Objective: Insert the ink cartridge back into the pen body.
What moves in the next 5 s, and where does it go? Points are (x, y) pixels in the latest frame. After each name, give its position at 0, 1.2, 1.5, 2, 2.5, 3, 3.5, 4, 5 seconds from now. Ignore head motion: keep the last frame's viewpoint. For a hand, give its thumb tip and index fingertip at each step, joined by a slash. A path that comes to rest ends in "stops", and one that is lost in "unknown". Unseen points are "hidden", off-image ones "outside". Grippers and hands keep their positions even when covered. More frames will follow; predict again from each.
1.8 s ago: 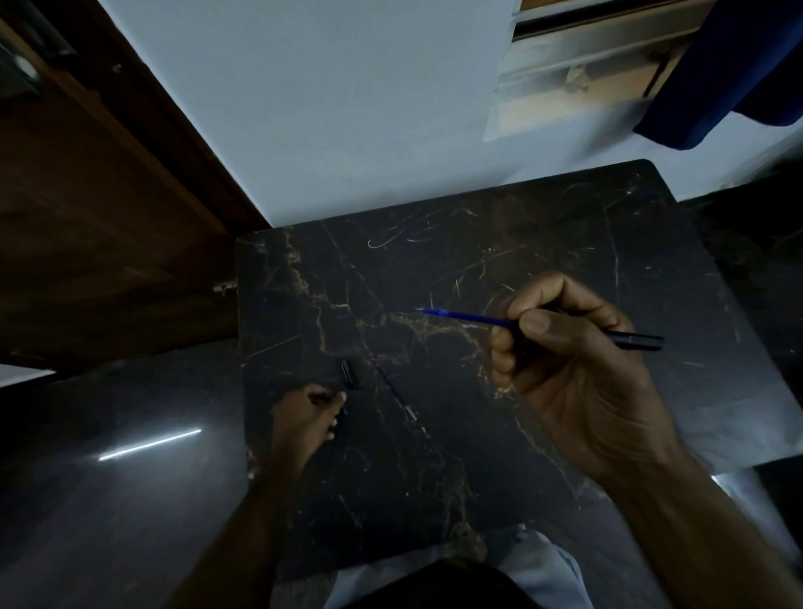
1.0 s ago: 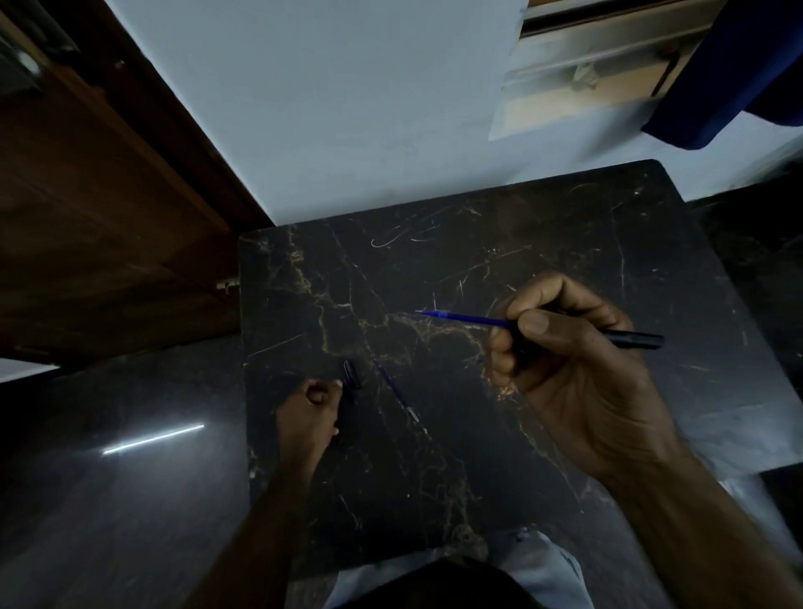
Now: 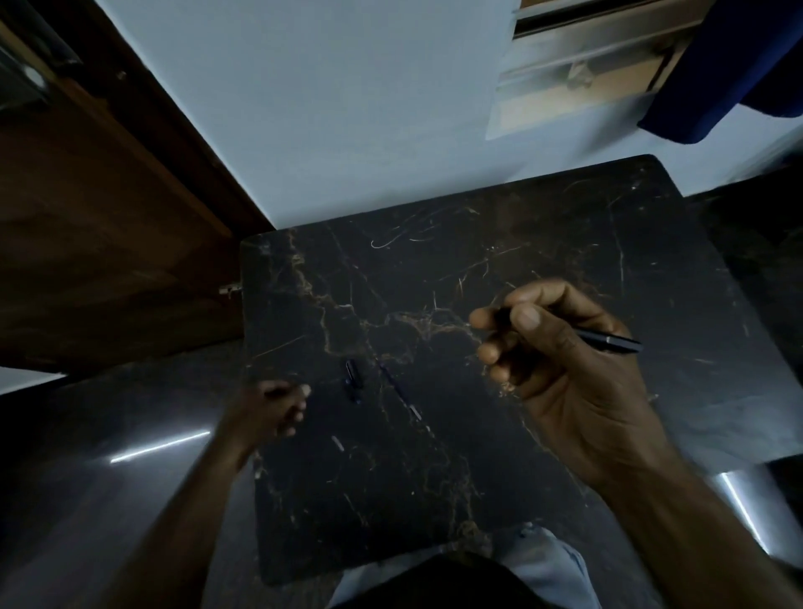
black pen barrel: (571, 331) (630, 345) (675, 364) (714, 365) (688, 292) (644, 288) (552, 291) (496, 292) (565, 311)
blue ink cartridge: (317, 423) hidden hidden hidden hidden (366, 414) stops
blue ink cartridge: (400, 393) (417, 404) (432, 399) (472, 380) (764, 311) hidden (537, 321) (430, 324) (492, 312)
left hand: (303, 387)/(304, 396) (405, 374)/(383, 372) (403, 381)/(390, 378) (425, 372)/(419, 367) (449, 302)/(469, 292) (428, 314)/(437, 300) (384, 278)/(444, 278) (369, 270)/(433, 259) (367, 400)/(341, 371)
right hand: (515, 313)/(510, 312) (580, 321)/(570, 339) (616, 340)/(614, 357) (646, 351)/(642, 361) (660, 305)/(621, 288) (614, 303)/(584, 286) (521, 305)/(495, 282) (445, 285)/(408, 286) (516, 307)/(487, 305)

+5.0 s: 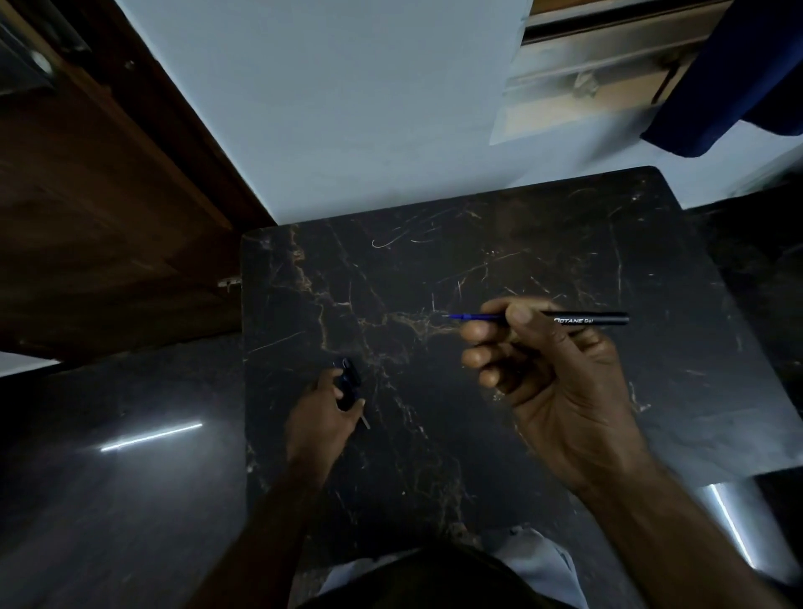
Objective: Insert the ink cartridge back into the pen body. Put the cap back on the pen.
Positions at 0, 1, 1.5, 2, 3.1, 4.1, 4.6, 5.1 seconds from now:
black pen barrel: (561, 319) (540, 299) (579, 285) (631, 267) (737, 187) (628, 195) (542, 224) (481, 272)
blue ink cartridge: (489, 318) (468, 291) (489, 274) (517, 251) hidden hidden hidden hidden
black pen grip with blue tip: (345, 393) hidden hidden (429, 240) (599, 228) (509, 227) (425, 261) (372, 301)
left hand: (361, 399)/(337, 368) (461, 365)/(446, 322) unknown
right hand: (513, 312)/(484, 310) (490, 291)/(464, 286) unknown

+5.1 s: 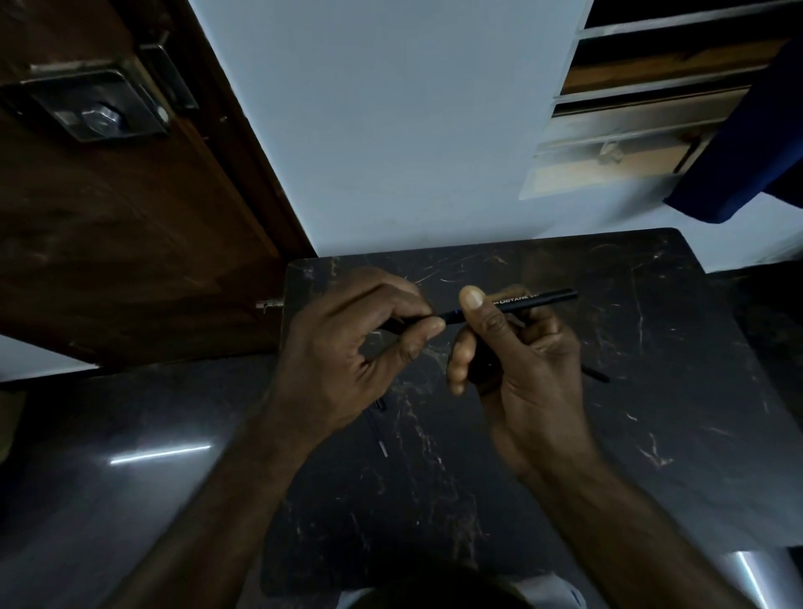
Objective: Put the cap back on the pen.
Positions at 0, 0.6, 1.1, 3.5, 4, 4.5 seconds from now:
black pen barrel: (514, 304) (601, 389) (600, 399) hidden (443, 401) (407, 435)
black pen grip with blue tip: (420, 321) (521, 370) (516, 380) hidden hidden hidden
black pen cap with blue clip: (380, 402) (373, 397) (369, 391) hidden (397, 351) (378, 393)
left hand: (424, 314)/(416, 315) (373, 409)/(386, 399) (371, 397)/(381, 387) unknown
right hand: (464, 301)/(465, 319) (567, 373)/(541, 373) (562, 383)/(541, 386) unknown

